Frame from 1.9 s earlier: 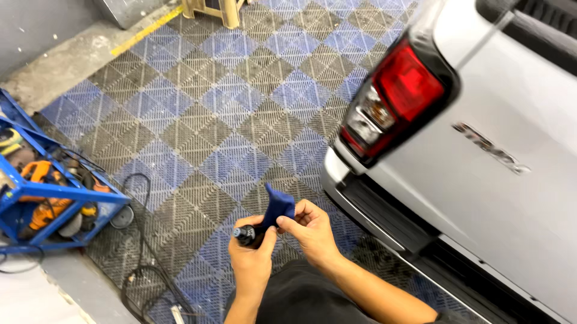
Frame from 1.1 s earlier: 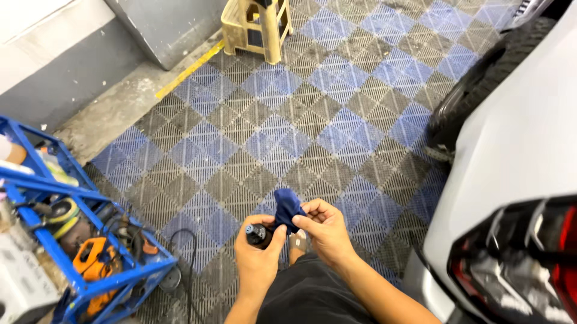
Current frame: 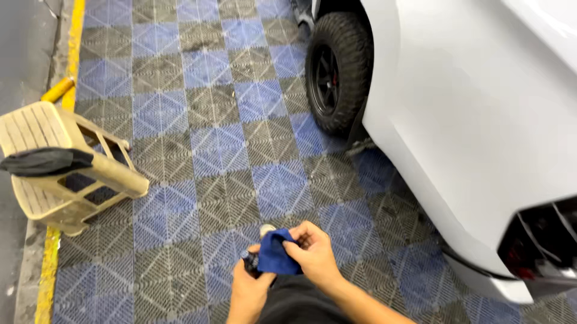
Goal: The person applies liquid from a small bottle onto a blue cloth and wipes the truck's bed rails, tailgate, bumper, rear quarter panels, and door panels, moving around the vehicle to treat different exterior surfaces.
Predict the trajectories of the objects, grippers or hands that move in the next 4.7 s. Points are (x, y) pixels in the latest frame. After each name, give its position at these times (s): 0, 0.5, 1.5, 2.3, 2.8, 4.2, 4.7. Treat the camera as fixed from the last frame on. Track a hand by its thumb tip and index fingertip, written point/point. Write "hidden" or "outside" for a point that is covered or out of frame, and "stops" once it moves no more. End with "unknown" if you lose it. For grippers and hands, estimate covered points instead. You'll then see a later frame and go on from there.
small black bottle: (252, 263) (214, 114) outside outside outside outside outside
blue cloth applicator: (277, 253) (240, 98) outside outside outside outside outside
left hand: (275, 263)/(268, 249) (237, 114)/(230, 100) outside outside outside outside outside
right hand: (281, 246)/(287, 240) (254, 90)/(261, 85) outside outside outside outside outside

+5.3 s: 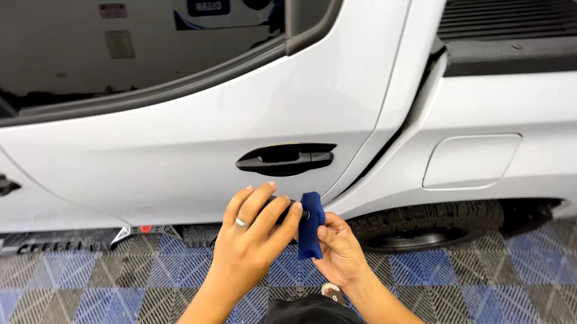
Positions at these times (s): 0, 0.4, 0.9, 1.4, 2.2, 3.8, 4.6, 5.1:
small black bottle: (282, 212) (288, 223) (312, 203) (323, 195) (333, 189) (316, 178) (309, 181) (311, 180)
blue cloth applicator: (311, 225) (316, 228) (334, 205) (388, 145) outside (290, 27) outside (317, 18)
left hand: (288, 227)/(297, 207) (294, 236)/(305, 222) (332, 213)/(341, 201) (334, 202)/(319, 185) (343, 197)/(331, 179) (327, 186)/(313, 169) (320, 187)/(306, 173) (319, 185)/(306, 171)
right hand: (322, 228)/(315, 218) (327, 232)/(323, 220) (344, 210)/(338, 200) (384, 163)/(385, 152) (375, 7)/(371, 6) (307, 4)/(305, 3) outside (340, 1)/outside

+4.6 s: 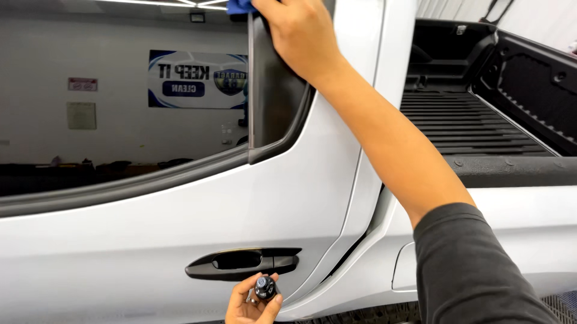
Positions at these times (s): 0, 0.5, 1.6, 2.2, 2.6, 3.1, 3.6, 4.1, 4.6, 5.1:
small black bottle: (265, 288) (267, 285) (273, 290) (274, 279) (269, 284) (279, 274) (279, 276) (268, 288) (324, 284) (396, 296)
blue cloth applicator: (240, 6) (273, 138) (243, 85) (291, 4) (357, 53) outside outside (338, 140) (364, 268) (389, 277)
left hand: (277, 296)/(262, 277) (277, 291)/(263, 274) (287, 300)/(269, 280) (288, 287)/(273, 269) (281, 288)/(265, 273) (290, 276)/(275, 261) (291, 276)/(275, 259) (280, 297)/(264, 280) (333, 294)/(324, 270) (413, 311)/(422, 288)
right hand: (277, 11)/outside (294, 125)/(287, 122) (255, 97)/(255, 96) (306, 18)/(296, 8) (361, 72)/(362, 58) outside outside (350, 155)/(347, 143) (373, 272)/(356, 266) (398, 280)/(383, 259)

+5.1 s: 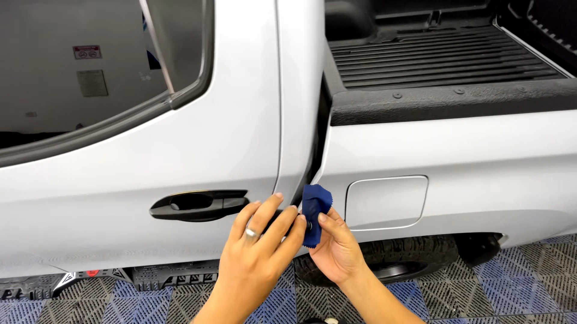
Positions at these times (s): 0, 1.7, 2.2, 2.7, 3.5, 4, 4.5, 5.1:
small black bottle: (275, 221) (262, 218) (272, 226) (267, 234) (263, 234) (255, 229) (237, 240) (182, 261)
blue cloth applicator: (315, 213) outside (295, 4) (324, 64) (281, 125) (269, 136) (221, 178) (139, 174)
left hand: (293, 234)/(299, 213) (276, 221)/(256, 208) (286, 229)/(266, 216) (282, 239)/(263, 226) (279, 242)/(260, 224) (268, 234)/(250, 219) (251, 248)/(232, 232) (196, 270)/(176, 254)
right hand: (321, 215)/(312, 198) outside (311, 10)/outside (328, 73)/(333, 58) (295, 123)/(298, 122) (278, 125)/(278, 119) (237, 176)/(235, 170) (163, 180)/(162, 176)

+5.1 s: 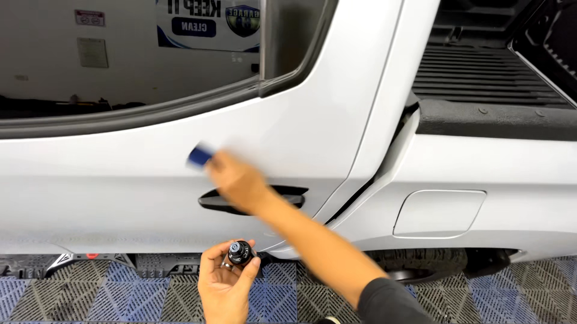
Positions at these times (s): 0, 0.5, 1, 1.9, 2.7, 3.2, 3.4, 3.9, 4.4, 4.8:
small black bottle: (240, 253) (231, 255) (222, 272) (267, 260) (311, 241) (326, 237) (319, 241) (260, 248) (192, 275) (163, 272)
blue cloth applicator: (201, 157) (223, 163) (281, 189) (327, 192) (343, 185) (390, 30) (319, 156) (243, 114) (382, 172) (234, 258)
left hand: (255, 263)/(233, 246) (247, 266)/(225, 246) (238, 280)/(217, 262) (280, 271)/(262, 249) (324, 250)/(308, 230) (339, 248)/(323, 228) (331, 251)/(315, 231) (275, 258)/(256, 238) (205, 285)/(190, 261) (169, 279)/(163, 260)
right hand: (224, 167)/(223, 163) (238, 183)/(235, 173) (292, 198)/(285, 191) (327, 201)/(329, 199) (347, 195)/(352, 190) (396, 61)/(399, 51) (330, 156)/(330, 150) (254, 130)/(254, 126) (374, 177)/(383, 175) (245, 261)/(235, 256)

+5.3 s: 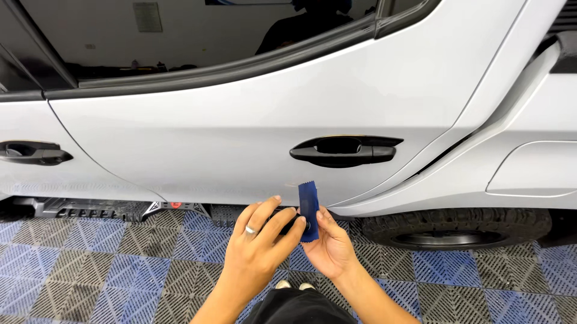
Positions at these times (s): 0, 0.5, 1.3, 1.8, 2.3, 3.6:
small black bottle: (279, 219) (263, 208) (118, 230) (137, 226) (181, 215) (74, 232)
blue cloth applicator: (308, 211) (297, 203) (143, 117) (151, 102) (331, 80) (114, 135)
left hand: (293, 234)/(300, 215) (272, 213)/(260, 194) (128, 236)/(116, 220) (147, 234)/(136, 218) (191, 222)/(181, 207) (88, 236)/(76, 224)
right hand: (319, 214)/(312, 205) (306, 205)/(302, 197) (145, 132)/(141, 127) (155, 118)/(149, 109) (322, 100)/(323, 91) (115, 148)/(111, 145)

